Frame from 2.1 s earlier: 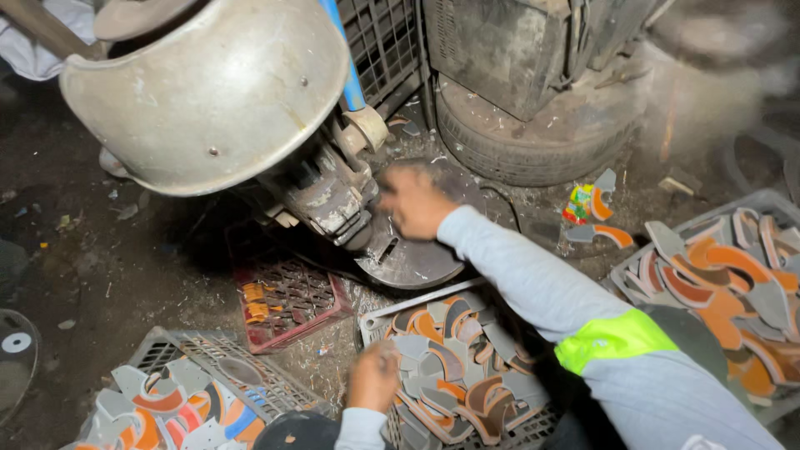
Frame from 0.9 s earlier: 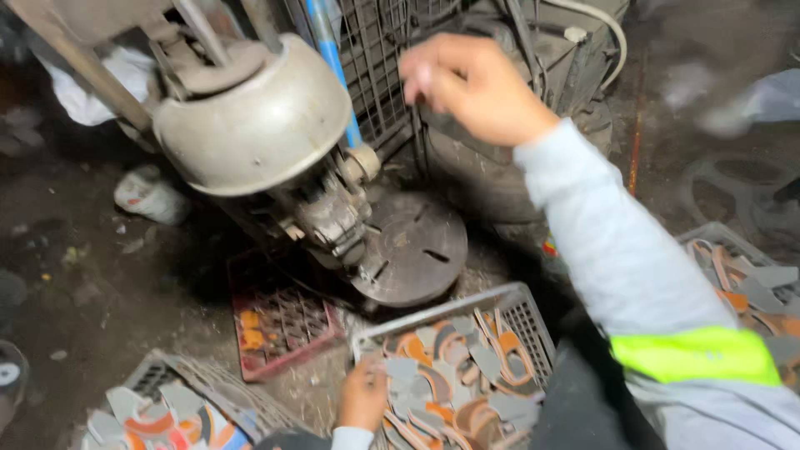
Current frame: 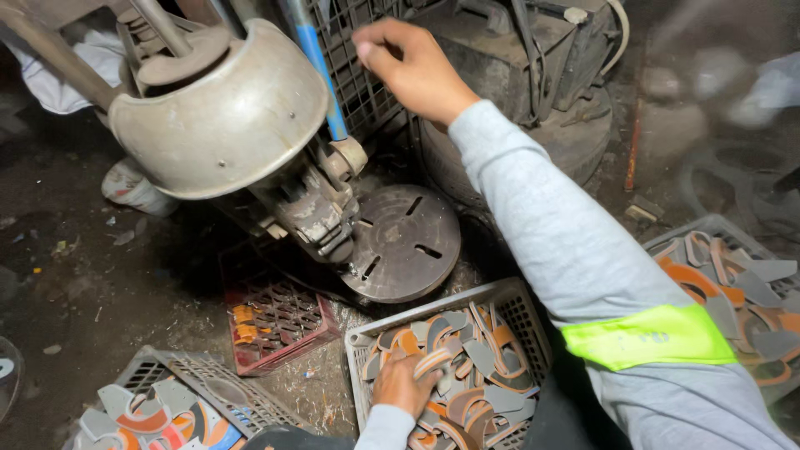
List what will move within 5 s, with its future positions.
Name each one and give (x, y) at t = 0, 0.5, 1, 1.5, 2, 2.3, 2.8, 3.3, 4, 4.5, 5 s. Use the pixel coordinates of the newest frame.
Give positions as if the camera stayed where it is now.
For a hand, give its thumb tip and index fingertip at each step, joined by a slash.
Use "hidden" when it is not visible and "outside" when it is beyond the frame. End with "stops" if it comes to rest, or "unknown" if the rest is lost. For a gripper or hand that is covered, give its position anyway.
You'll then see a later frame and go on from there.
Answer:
blue drill press lever: (309, 44) (325, 131) (327, 139) (327, 141) (316, 70) (339, 74) (326, 117) (330, 97) (319, 124) (348, 147) (359, 149)
curved gray and orange-brown piece: (431, 363) (358, 420) (345, 446) (344, 355) (364, 379) (346, 352) (347, 328) (343, 318) (335, 351) (337, 347) (334, 320)
left hand: (433, 377)/(426, 361) outside/(337, 430) outside/(330, 430) (347, 358)/(346, 352) (362, 370)/(360, 369) (345, 346)/(347, 348) (340, 328)/(341, 317) (348, 281)/(334, 284) (337, 351)/(348, 342) (334, 348)/(344, 340) (329, 316)/(339, 315)
right hand: (361, 47)/(355, 36) (331, 46)/(344, 55) (338, 49)/(351, 58) (337, 51)/(348, 61) (340, 49)/(350, 60) (378, 49)/(384, 61) (392, 52)/(381, 63) (392, 61)/(385, 68) (392, 65)/(380, 76) (413, 92)/(405, 107) (425, 111)/(415, 114)

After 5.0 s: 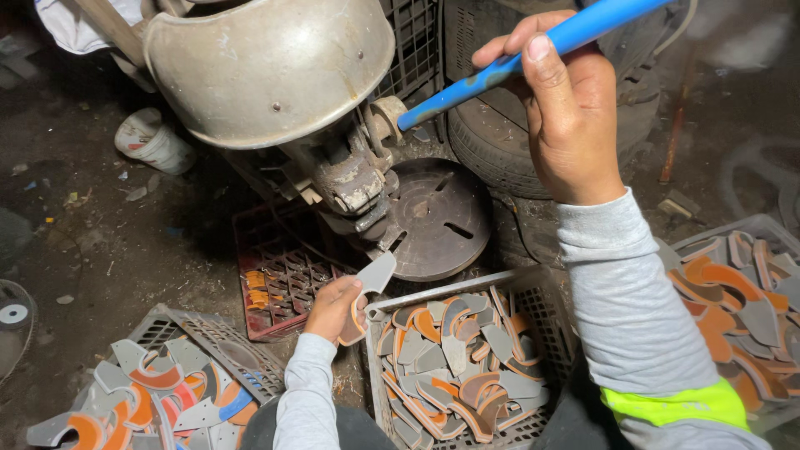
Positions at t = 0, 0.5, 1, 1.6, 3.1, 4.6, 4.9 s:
blue drill press lever: (515, 65) (526, 62) (534, 89) (531, 99) (534, 112) (479, 196) (498, 191)
right hand: (540, 47)/(517, 54) (542, 48)/(520, 44) (546, 79)/(528, 76) (543, 92)/(527, 96) (548, 106)/(533, 110) (512, 224)/(502, 208) (537, 208)/(528, 198)

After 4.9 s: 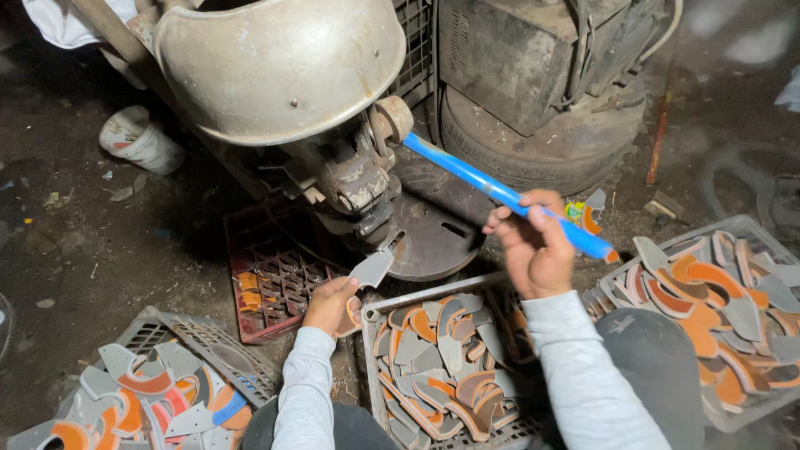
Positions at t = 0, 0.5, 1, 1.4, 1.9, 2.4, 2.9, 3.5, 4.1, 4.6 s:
blue drill press lever: (498, 191) (505, 46) (540, 104) (545, 111) (547, 115) (525, 161) (473, 196) (505, 61) (535, 89) (545, 105)
curved gray and orange-brown piece: (361, 281) (369, 269) (379, 267) (381, 266) (381, 265) (379, 268) (380, 265) (374, 258) stops
left hand: (356, 279)/(363, 284) (362, 269)/(371, 274) (372, 263)/(380, 274) (374, 263)/(382, 274) (373, 263)/(383, 273) (373, 264)/(380, 275) (373, 263)/(379, 275) (365, 259)/(373, 270) stops
right hand: (537, 207)/(527, 198) (522, 15)/(511, 31) (546, 98)/(540, 97) (550, 108)/(544, 108) (552, 111)/(546, 111) (552, 173)/(540, 170) (506, 220)/(498, 212) (530, 15)/(501, 45) (541, 71)/(524, 80) (549, 94)/(536, 98)

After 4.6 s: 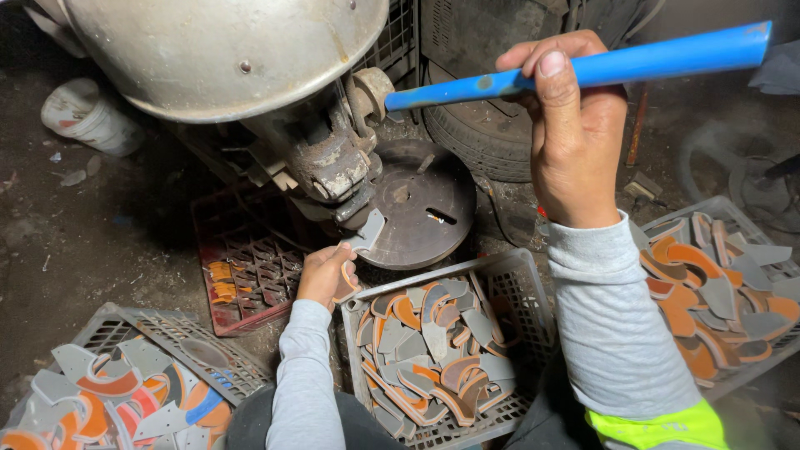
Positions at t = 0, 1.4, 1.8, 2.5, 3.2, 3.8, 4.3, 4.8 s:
blue drill press lever: (548, 77) (546, 68) (557, 52) (567, 103) (571, 97) (567, 100) (571, 49) (568, 42)
curved gray and orange-brown piece: (356, 246) (357, 245) (344, 311) (217, 401) hidden hidden hidden hidden
curved gray piece with orange rim: hidden hidden hidden hidden hidden (379, 281) (350, 266) (348, 267)
left hand: (347, 245)/(353, 258) (344, 250)/(351, 262) (329, 327)/(334, 316) (272, 341)/(268, 327) (428, 320)/(436, 310) (374, 276)/(376, 278) (346, 263)/(355, 261) (343, 263)/(353, 260)
right hand: (555, 64)/(537, 70) (554, 71)/(536, 67) (549, 45)/(534, 42) (568, 104)/(554, 92) (571, 99)/(554, 88) (565, 99)/(547, 86) (563, 43)/(544, 44) (557, 41)/(538, 42)

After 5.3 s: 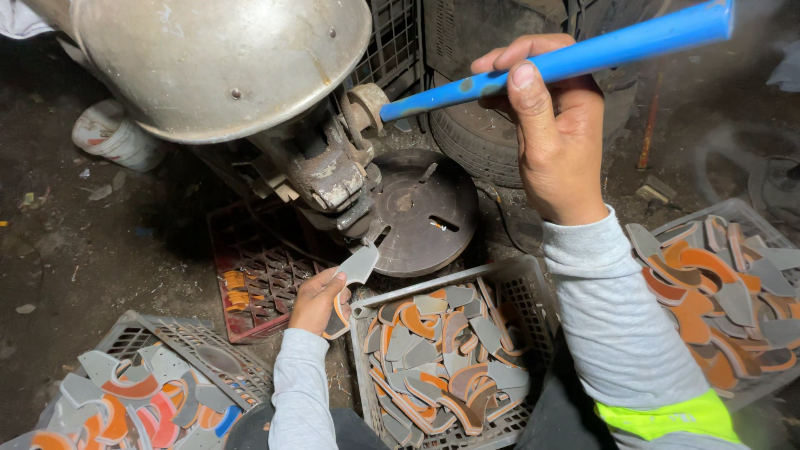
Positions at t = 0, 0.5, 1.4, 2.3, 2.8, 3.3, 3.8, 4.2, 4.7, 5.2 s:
blue drill press lever: (531, 71) (534, 83) (530, 101) (476, 188) (457, 187) (453, 8) (484, 26) (528, 73) (531, 94) (529, 87)
curved gray piece with orange rim: (349, 278) (350, 279) (349, 279) (350, 281) (350, 276) (355, 277) (365, 260) stops
left hand: (343, 274)/(353, 270) (343, 275)/(352, 271) (343, 275)/(352, 271) (343, 278)/(354, 281) (344, 274)/(352, 279) (345, 279)/(352, 283) (357, 265)/(367, 269) stops
right hand: (519, 70)/(509, 71) (521, 82)/(510, 81) (531, 102)/(518, 100) (521, 202)/(502, 199) (488, 208)/(481, 197) outside (489, 14)/(484, 16) (510, 79)/(509, 70) (516, 101)/(515, 90) (511, 93)/(513, 85)

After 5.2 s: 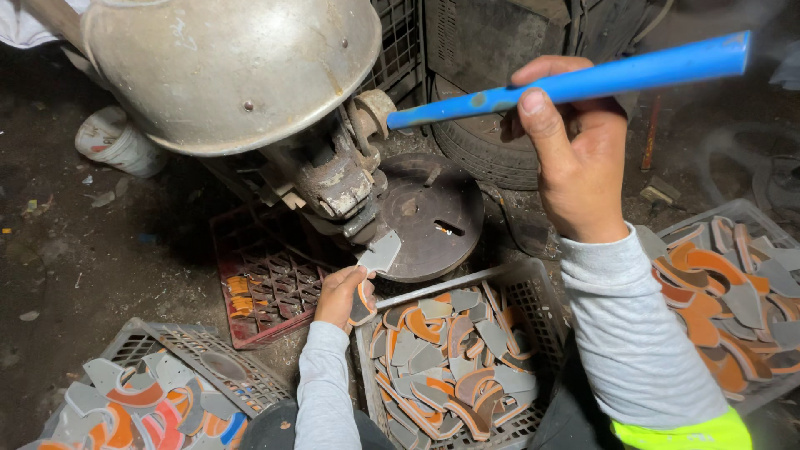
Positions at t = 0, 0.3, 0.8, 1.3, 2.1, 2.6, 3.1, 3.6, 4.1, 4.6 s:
blue drill press lever: (540, 93) (538, 64) (542, 87) (541, 86) (543, 87) (543, 125) (487, 190) (479, 186) (455, 19) (469, 33)
right hand: (523, 99)/(523, 90) (517, 71)/(513, 60) (523, 95)/(523, 76) (523, 95)/(522, 82) (524, 93)/(523, 81) (543, 120)/(534, 115) (523, 209)/(516, 200) (512, 201)/(507, 190) outside outside/(480, 22)

